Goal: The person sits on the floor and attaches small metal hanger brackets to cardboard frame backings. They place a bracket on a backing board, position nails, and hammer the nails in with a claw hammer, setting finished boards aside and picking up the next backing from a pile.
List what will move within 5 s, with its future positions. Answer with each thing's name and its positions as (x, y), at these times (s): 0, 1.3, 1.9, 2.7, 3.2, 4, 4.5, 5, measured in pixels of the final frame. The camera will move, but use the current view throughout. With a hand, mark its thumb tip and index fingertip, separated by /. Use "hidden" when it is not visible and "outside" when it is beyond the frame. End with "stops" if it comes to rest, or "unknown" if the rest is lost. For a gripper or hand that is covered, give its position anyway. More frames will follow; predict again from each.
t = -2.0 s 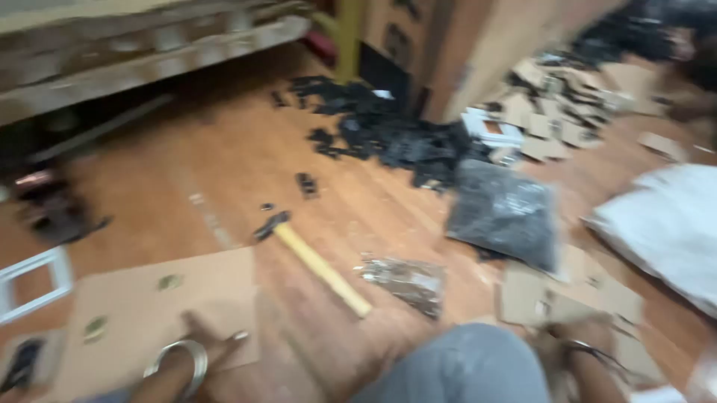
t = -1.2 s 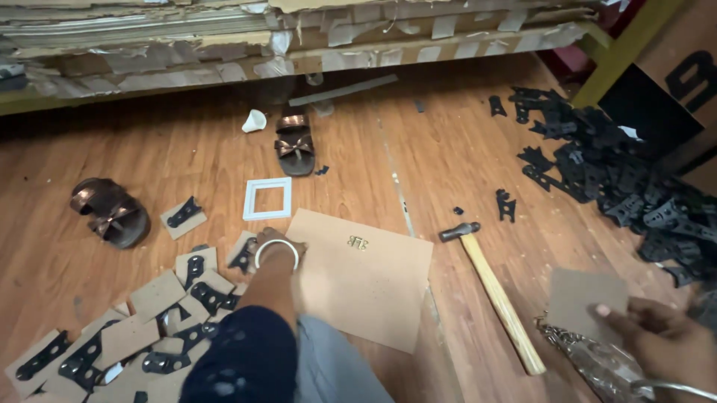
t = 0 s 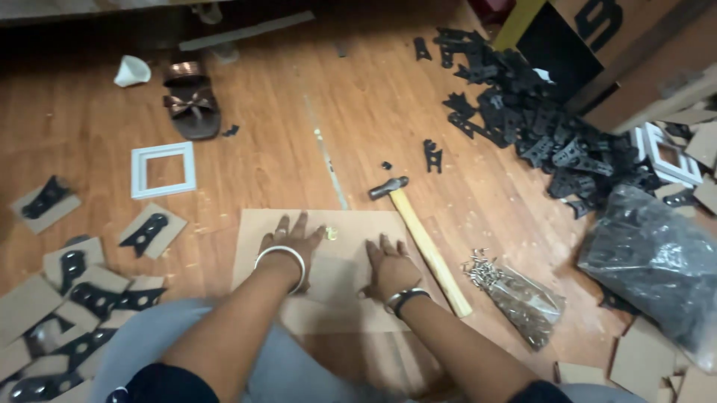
black plastic stand bracket: (465, 124) (465, 124) (449, 169) (339, 286) (333, 281) stops
left hand: (303, 290)/(319, 227) (324, 273)/(320, 264) (325, 292)/(310, 285) (325, 285)/(317, 278) (338, 288)/(316, 275) stops
right hand: (360, 299)/(372, 243) (461, 193)/(468, 196) (457, 186)/(473, 182) (365, 299)/(367, 301) (359, 290)/(363, 294) stops

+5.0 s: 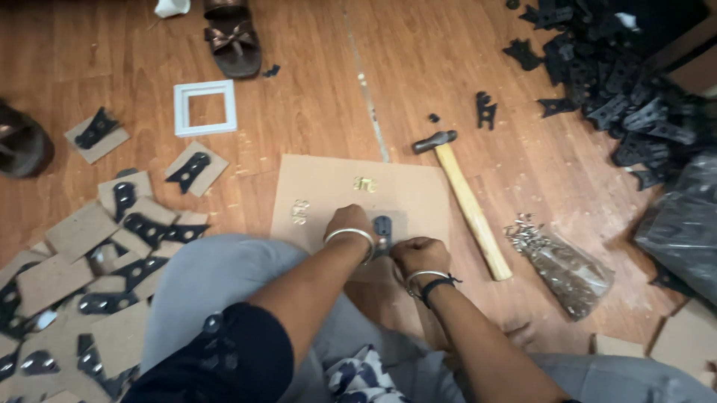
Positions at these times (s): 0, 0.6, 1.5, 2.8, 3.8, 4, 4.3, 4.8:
left hand: (378, 243)/(358, 229) (380, 246)/(355, 231) (381, 245)/(360, 234) (367, 239)/(359, 231) (365, 233)/(361, 229) stops
right hand: (396, 248)/(401, 253) (505, 230)/(507, 224) (512, 213)/(517, 217) (387, 217)/(387, 219) (388, 217)/(391, 219) (386, 216)/(391, 221) (392, 219)/(389, 219) (392, 218)/(388, 221)

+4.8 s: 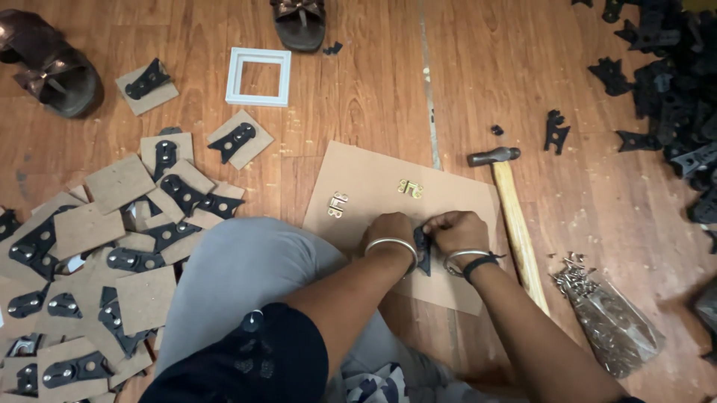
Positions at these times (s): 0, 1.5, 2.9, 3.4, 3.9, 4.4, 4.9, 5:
wooden-handled hammer: (515, 226) (515, 226) (506, 248) (514, 262) (474, 266) (520, 237) (520, 249) (505, 249)
left hand: (400, 236)/(399, 234) (421, 258)/(397, 240) (420, 255)/(395, 223) (410, 250)/(396, 228) (406, 241)/(398, 224) (400, 237)/(392, 222) (415, 253)/(392, 219) (420, 255)/(393, 220)
right hand: (434, 227)/(429, 230) (428, 279)/(435, 283) (516, 287)/(517, 265) (518, 286)/(518, 270) (489, 290)/(493, 279) (510, 272)/(514, 271) (523, 247)/(519, 252) (546, 247)/(538, 246)

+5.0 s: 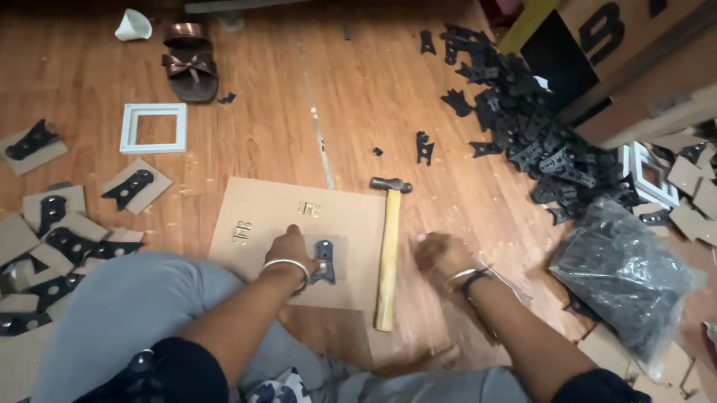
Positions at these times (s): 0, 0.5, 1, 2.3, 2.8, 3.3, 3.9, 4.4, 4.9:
wooden-handled hammer: (390, 249) (390, 249) (390, 249) (390, 249) (404, 221) (413, 243) (393, 257) (431, 248) (388, 259)
small cardboard square: (326, 257) (330, 256) (331, 260) (330, 259) (329, 260) (326, 257) (327, 261) (340, 247) (334, 251)
black plastic stand bracket: (324, 261) (330, 259) (330, 263) (330, 261) (328, 264) (324, 261) (325, 264) (338, 250) (332, 259)
small metal nail: hidden hidden (336, 248) (328, 231) stops
left hand: (323, 266)/(297, 239) (327, 269)/(299, 238) (319, 265)/(301, 241) (314, 257)/(302, 239) (322, 284)/(302, 279) (317, 283)/(295, 292) (319, 281)/(299, 282) (316, 278)/(296, 276) (313, 277)/(290, 272)
right hand: (432, 241)/(428, 243) (443, 248)/(447, 245) (367, 248)/(362, 247) (349, 249)/(358, 252) (407, 261)/(415, 247) (429, 280)/(429, 273) (421, 288)/(420, 278) (434, 278)/(434, 265) (420, 281)/(423, 269)

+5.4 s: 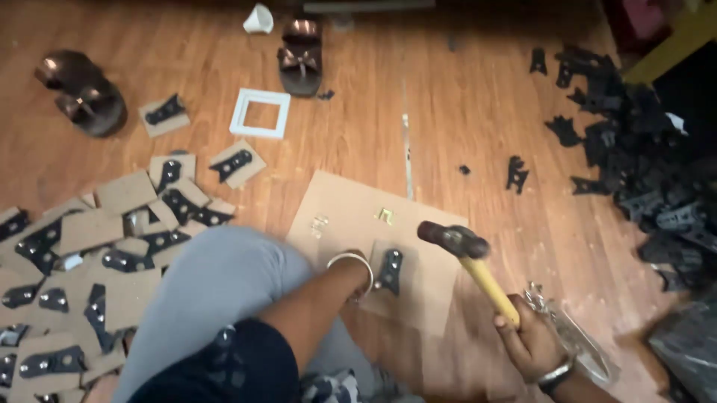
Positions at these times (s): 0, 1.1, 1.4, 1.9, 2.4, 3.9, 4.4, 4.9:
wooden-handled hammer: (493, 291) (499, 279) (473, 308) (469, 298) (419, 297) (470, 281) (424, 296) (423, 287)
small cardboard square: (392, 268) (381, 286) (382, 285) (377, 257) (369, 262) (365, 259) (371, 258) (371, 258)
black plastic stand bracket: (390, 271) (380, 283) (378, 279) hidden hidden hidden hidden hidden
left hand: (347, 312)/(321, 298) (406, 314)/(354, 271) (399, 312)/(376, 266) (381, 267)/(358, 239) (374, 294)/(351, 245) (369, 286)/(346, 246) (376, 288)/(350, 243) (372, 282)/(347, 241)
right hand: (494, 323)/(496, 312) (496, 299)/(487, 331) (472, 327)/(474, 357) (473, 319)/(480, 342) (435, 337)/(448, 342) (462, 325)/(472, 322) (435, 333)/(448, 336) (425, 347)/(432, 319)

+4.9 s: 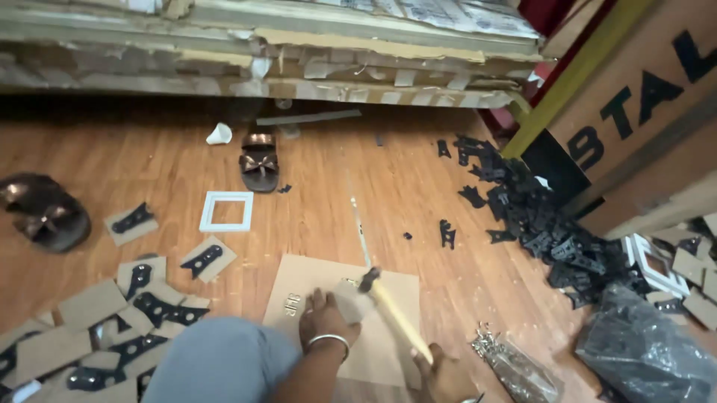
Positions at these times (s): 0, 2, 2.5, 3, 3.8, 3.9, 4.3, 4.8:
wooden-handled hammer: (400, 320) (430, 323) stops
small cardboard square: hidden outside outside outside (380, 329) stops
black plastic stand bracket: (501, 236) (501, 236) (501, 236) (501, 236) (501, 236) (501, 236) (485, 234) (487, 265)

